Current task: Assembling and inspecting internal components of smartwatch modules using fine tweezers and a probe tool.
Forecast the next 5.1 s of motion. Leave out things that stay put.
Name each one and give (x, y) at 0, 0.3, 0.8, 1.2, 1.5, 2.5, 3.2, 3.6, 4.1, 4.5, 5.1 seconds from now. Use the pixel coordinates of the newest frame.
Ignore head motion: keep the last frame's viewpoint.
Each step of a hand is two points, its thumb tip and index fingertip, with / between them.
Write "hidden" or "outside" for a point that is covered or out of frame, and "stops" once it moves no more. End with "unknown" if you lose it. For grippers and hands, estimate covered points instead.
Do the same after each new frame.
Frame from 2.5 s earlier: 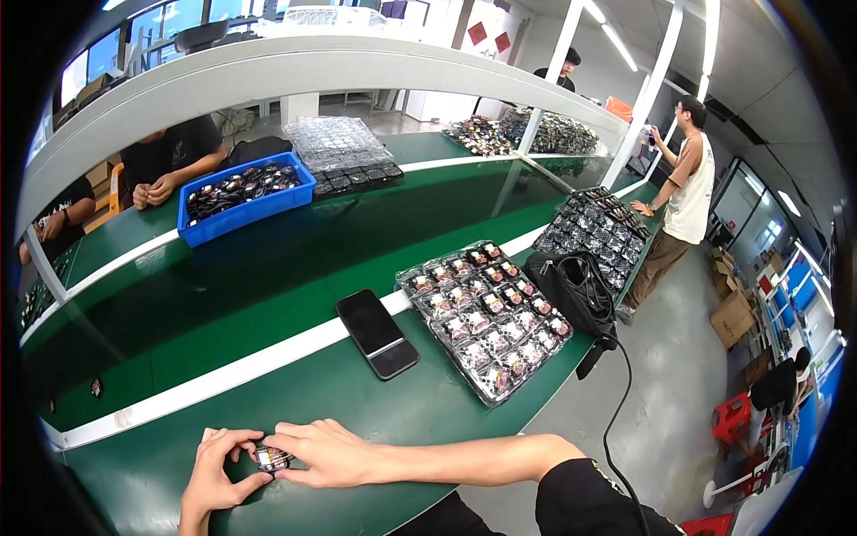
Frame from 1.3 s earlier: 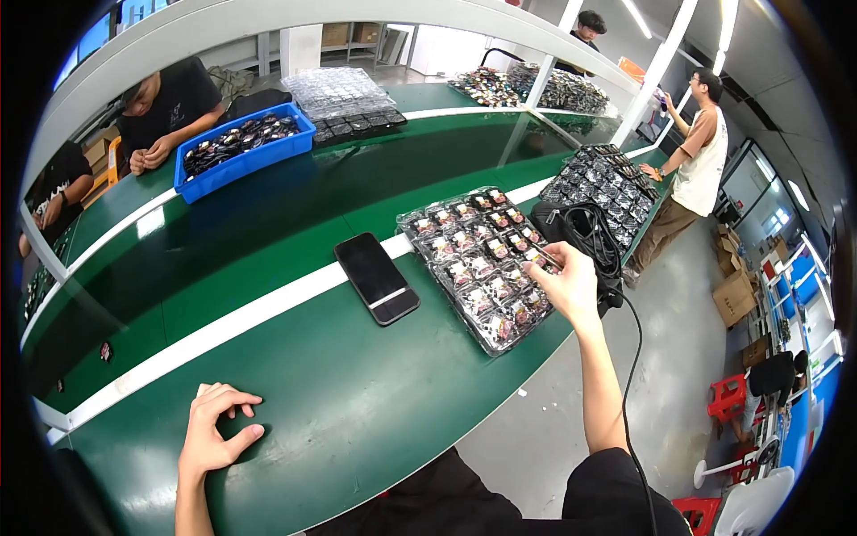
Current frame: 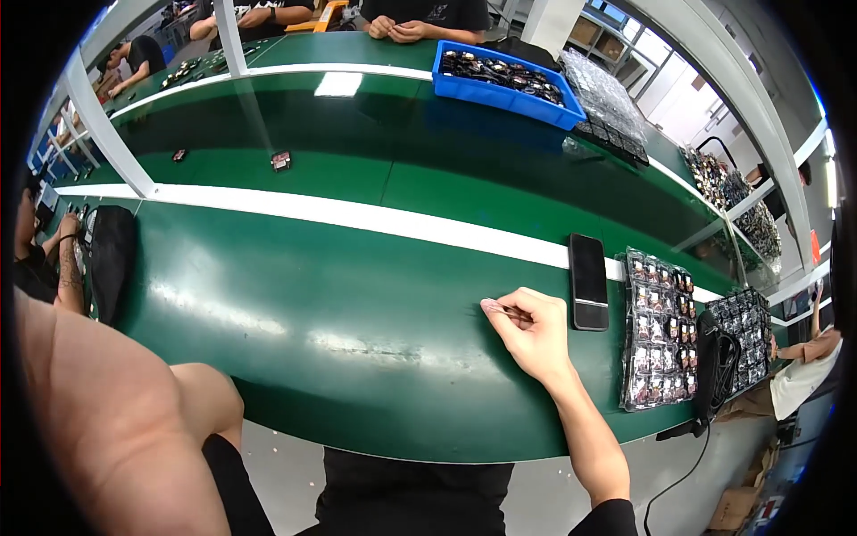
fine metal tweezers: (512, 312) (511, 319) (506, 325) (503, 328) (484, 321) (487, 322) (491, 323) (488, 312) (489, 323) (490, 332) (495, 320)
left hand: (169, 464)/(194, 365) (126, 404)/(145, 293) (132, 378)/(139, 256) (177, 412)/(182, 281) (347, 356)/(418, 215) (264, 487)/(331, 31) unknown
right hand: (486, 309)/(494, 311) (488, 313)/(498, 318) (482, 321)/(493, 326) (480, 322)/(489, 325) (468, 316)/(476, 317) (475, 320)/(480, 321) (475, 320)/(485, 322) (473, 315)/(482, 318) (474, 330)/(485, 336) (474, 326)/(483, 327) (475, 322)/(483, 324)

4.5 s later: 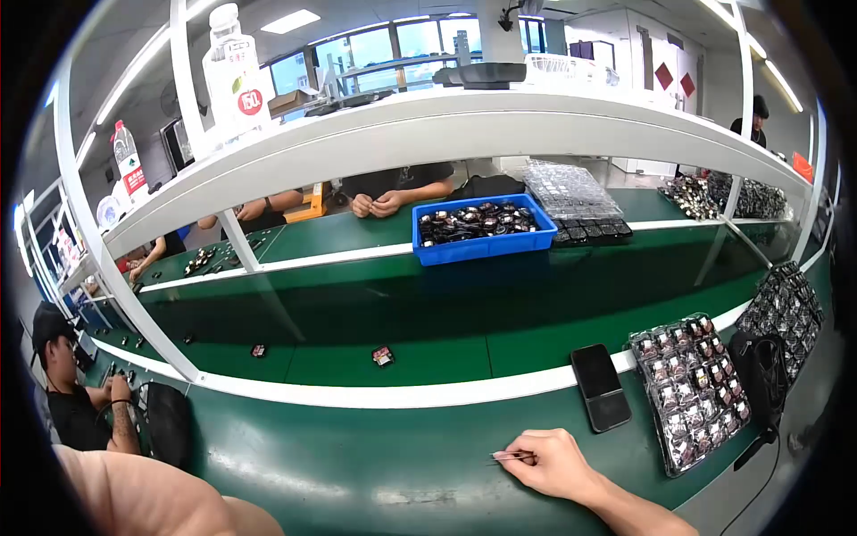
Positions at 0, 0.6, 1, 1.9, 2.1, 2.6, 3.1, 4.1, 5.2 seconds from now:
fine metal tweezers: (516, 456) (518, 445) (519, 450) (512, 439) (508, 448) (500, 468) (499, 468) (494, 467) (487, 467)
open black smartwatch module: (383, 356) (383, 356) (383, 356) (437, 456) (440, 458) (446, 464) stops
left hand: (253, 369)/(202, 255) (252, 457)/(175, 385) (418, 366)/(395, 321) (460, 487)/(471, 433) (459, 490)/(466, 440) (457, 491)/(463, 458) (458, 491)/(464, 456) (456, 491)/(456, 458) (452, 491)/(453, 459)
right hand: (500, 456)/(509, 453) (500, 452)/(509, 451) (500, 453)/(508, 451) (503, 444)/(495, 432) (500, 453)/(491, 441) (496, 470)/(491, 463) (492, 469)/(488, 464) (487, 468)/(482, 462) (488, 469)/(479, 459)

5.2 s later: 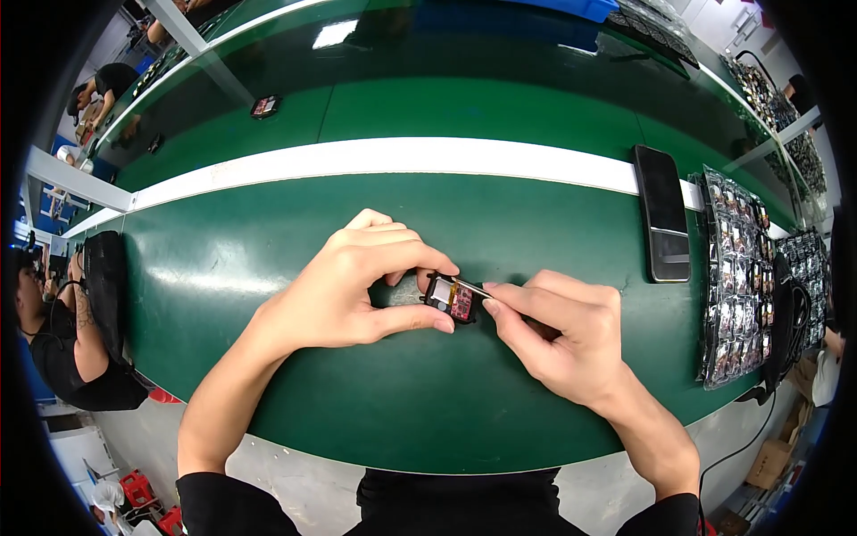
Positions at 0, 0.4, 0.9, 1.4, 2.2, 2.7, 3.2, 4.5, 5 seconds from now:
fine metal tweezers: (501, 301) (512, 307) (513, 310) (511, 310) (508, 311) (519, 304) (507, 297) (484, 309) (481, 313)
open black smartwatch module: (450, 297) (447, 304) (446, 306) (448, 306) (443, 307) (444, 301) (457, 305) (457, 316) (459, 322)
left hand: (439, 331)/(448, 275) (437, 335)/(449, 283) (435, 335)/(449, 289) (434, 335)/(448, 290) (432, 336)/(445, 291) (434, 335)/(450, 285) (449, 340)/(471, 281) unknown
right hand: (499, 304)/(491, 285) (502, 308)/(494, 295) (500, 310)/(491, 297) (501, 310)/(492, 300) (499, 314)/(492, 304) (505, 309)/(499, 297) (490, 311)/(496, 278) (457, 346)/(467, 296) (456, 350)/(467, 303)

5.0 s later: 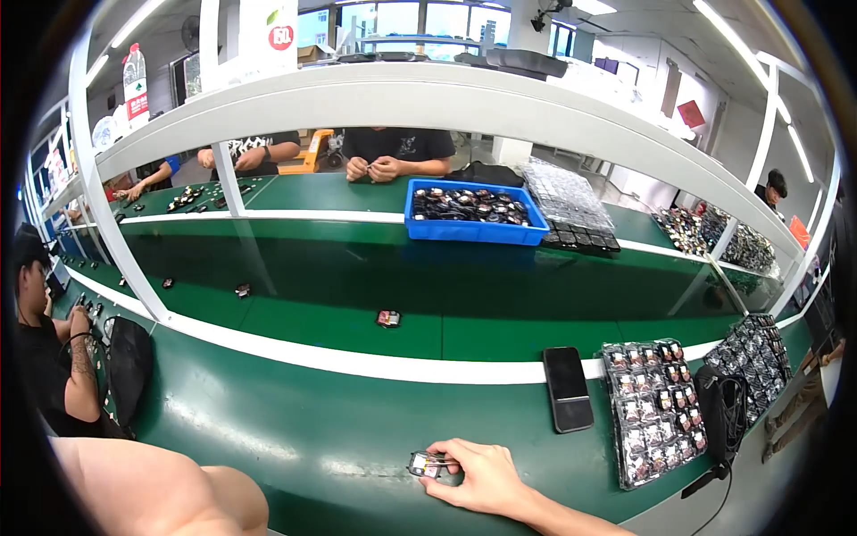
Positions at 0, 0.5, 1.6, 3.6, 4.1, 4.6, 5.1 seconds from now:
fine metal tweezers: (441, 460) (439, 456) hidden (674, 445) (470, 419) (458, 436) (467, 450)
open black smartwatch module: (388, 319) (388, 319) (388, 319) (425, 426) (408, 437) (409, 436) (421, 438)
right hand: (424, 481)/(432, 454) (424, 476)/(431, 449) (435, 480)/(441, 450) (656, 441)/(669, 432) (465, 426)/(462, 411) (449, 440)/(444, 427) (458, 452)/(455, 446)

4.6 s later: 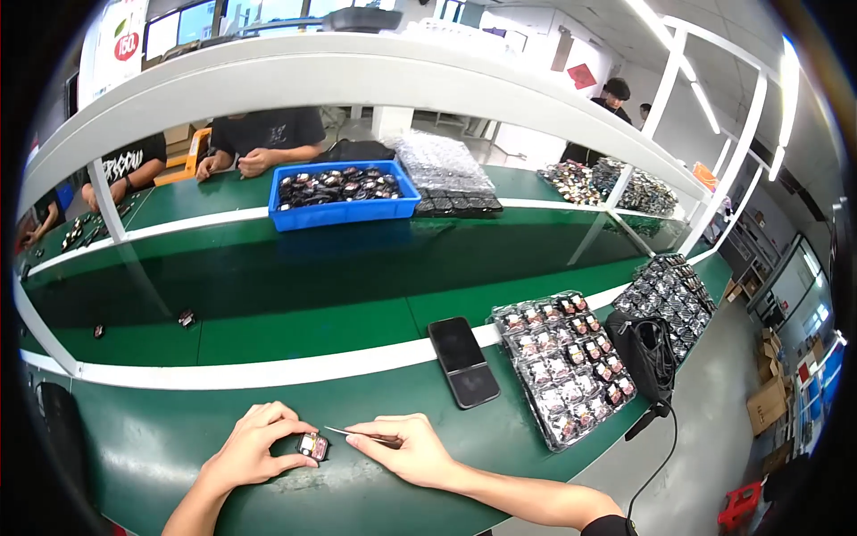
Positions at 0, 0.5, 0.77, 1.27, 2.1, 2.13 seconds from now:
fine metal tweezers: (363, 434) (375, 448) (369, 444) stops
open black smartwatch module: (313, 446) (331, 449) stops
left hand: (317, 470)/(313, 435) (335, 470)/(329, 434) (332, 470)/(327, 433) (332, 471)/(326, 433) (324, 470)/(321, 435) (323, 472)/(321, 437)
right hand: (354, 440)/(346, 428) (367, 452)/(363, 446) (363, 446)/(360, 441) (359, 446)/(355, 442) (357, 447)/(348, 438) (357, 447)/(349, 438)

